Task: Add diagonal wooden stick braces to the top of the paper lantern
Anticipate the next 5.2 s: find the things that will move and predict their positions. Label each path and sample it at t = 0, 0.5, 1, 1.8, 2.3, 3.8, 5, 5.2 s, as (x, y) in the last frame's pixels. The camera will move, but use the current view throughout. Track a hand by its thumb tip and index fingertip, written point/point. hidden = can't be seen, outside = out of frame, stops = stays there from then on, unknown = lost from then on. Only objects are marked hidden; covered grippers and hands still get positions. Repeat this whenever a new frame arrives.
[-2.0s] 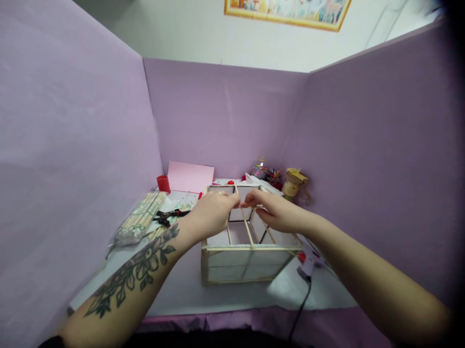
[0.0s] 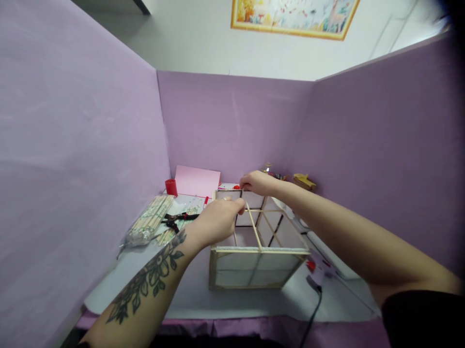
paper lantern with wooden frame: (254, 244) (254, 244) (254, 244) (252, 244) (253, 241) (253, 243) (253, 242) (254, 233)
left hand: (231, 215)/(241, 214) (230, 216)/(241, 215) (232, 215)/(241, 216) (232, 213)/(239, 213) (232, 212)/(240, 213) (232, 213)/(240, 213) (178, 273)/(182, 274) (179, 273)/(185, 272)
right hand: (238, 189)/(241, 189) (245, 187)/(243, 191) (242, 186)/(246, 187) (242, 190)/(241, 192) (302, 185)/(301, 195) (260, 193)/(241, 189) (247, 216)/(245, 212) (247, 208)/(247, 206)

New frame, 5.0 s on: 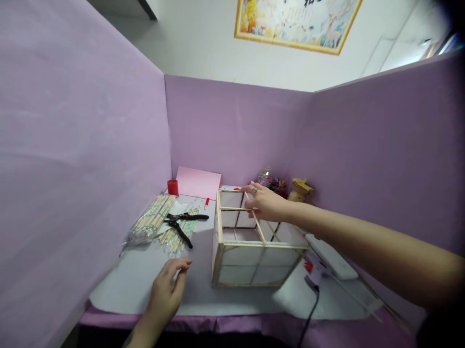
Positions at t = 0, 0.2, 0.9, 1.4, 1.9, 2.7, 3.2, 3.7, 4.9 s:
paper lantern with wooden frame: (256, 242) (256, 233) (249, 179) (275, 184) (266, 196) (250, 218) (250, 225) (254, 222) (256, 209)
left hand: (183, 270)/(187, 271) (183, 271)/(188, 270) (190, 272)/(195, 269) (193, 274)/(197, 269) (194, 274)/(198, 267) (194, 275)/(200, 274) stops
right hand: (250, 216)/(247, 213) (249, 209)/(250, 207) (254, 154)/(256, 150) (269, 158)/(272, 155) unknown

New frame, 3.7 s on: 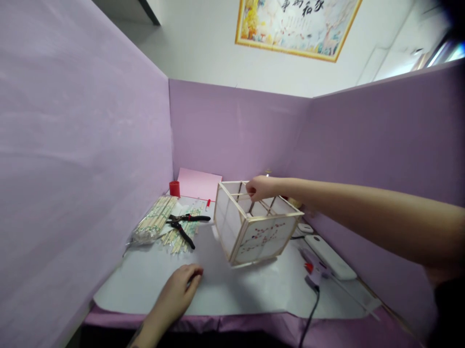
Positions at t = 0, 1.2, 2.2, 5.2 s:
paper lantern with wooden frame: (256, 222) (258, 210) (253, 216) (263, 208)
left hand: (199, 275)/(203, 274) (199, 275)/(203, 274) (198, 277)/(203, 275) (212, 189)/(209, 188)
right hand: (251, 199)/(252, 197) (266, 189)/(265, 193) (253, 196)/(250, 197) (255, 292)/(246, 273)

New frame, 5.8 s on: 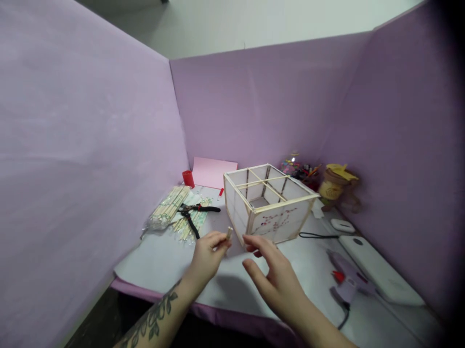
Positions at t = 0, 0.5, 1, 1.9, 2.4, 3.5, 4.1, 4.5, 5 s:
bare wooden stick: hidden (279, 242) (271, 228) (258, 205) (260, 205) (258, 200) stops
chopstick in plastic wrapper: (228, 240) (243, 261) (196, 214) stops
left hand: (231, 240)/(234, 242) (226, 269)/(235, 273) (203, 229)/(202, 220) (223, 245)/(226, 245) (222, 246)/(226, 246) (240, 211)/(254, 205) (250, 213)/(260, 205) stops
right hand: (248, 259)/(242, 241) (310, 229)/(307, 234) unknown

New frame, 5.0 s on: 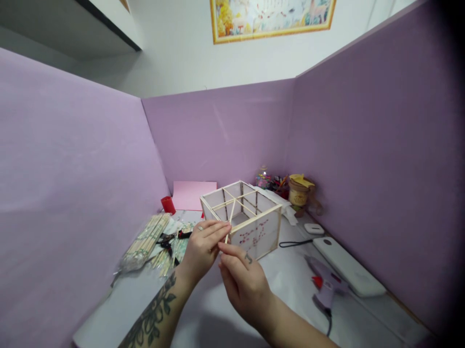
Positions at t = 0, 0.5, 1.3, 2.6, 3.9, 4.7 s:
right hand: (227, 266)/(216, 261) (227, 265)/(217, 261) (227, 264)/(218, 261) (226, 264)/(217, 263) (229, 263)/(221, 258) (278, 211)/(271, 203)

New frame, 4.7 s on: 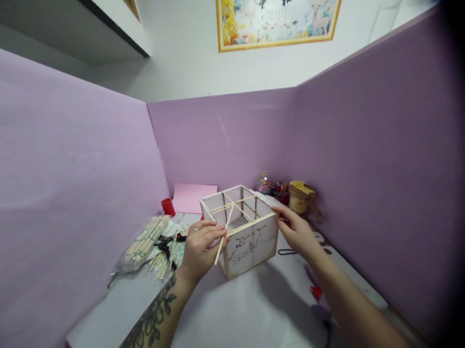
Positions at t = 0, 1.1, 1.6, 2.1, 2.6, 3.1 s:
bare wooden stick: (225, 233) (188, 298) (189, 267) (213, 221) stops
left hand: (226, 239)/(227, 234) (189, 298)/(193, 295) (173, 291)/(176, 278) (196, 243)/(198, 234) stops
right hand: (277, 218)/(270, 209) (228, 300)/(214, 281) (219, 246)/(205, 243) (272, 214)/(268, 214) (264, 219)/(261, 219) (254, 214)/(249, 214)

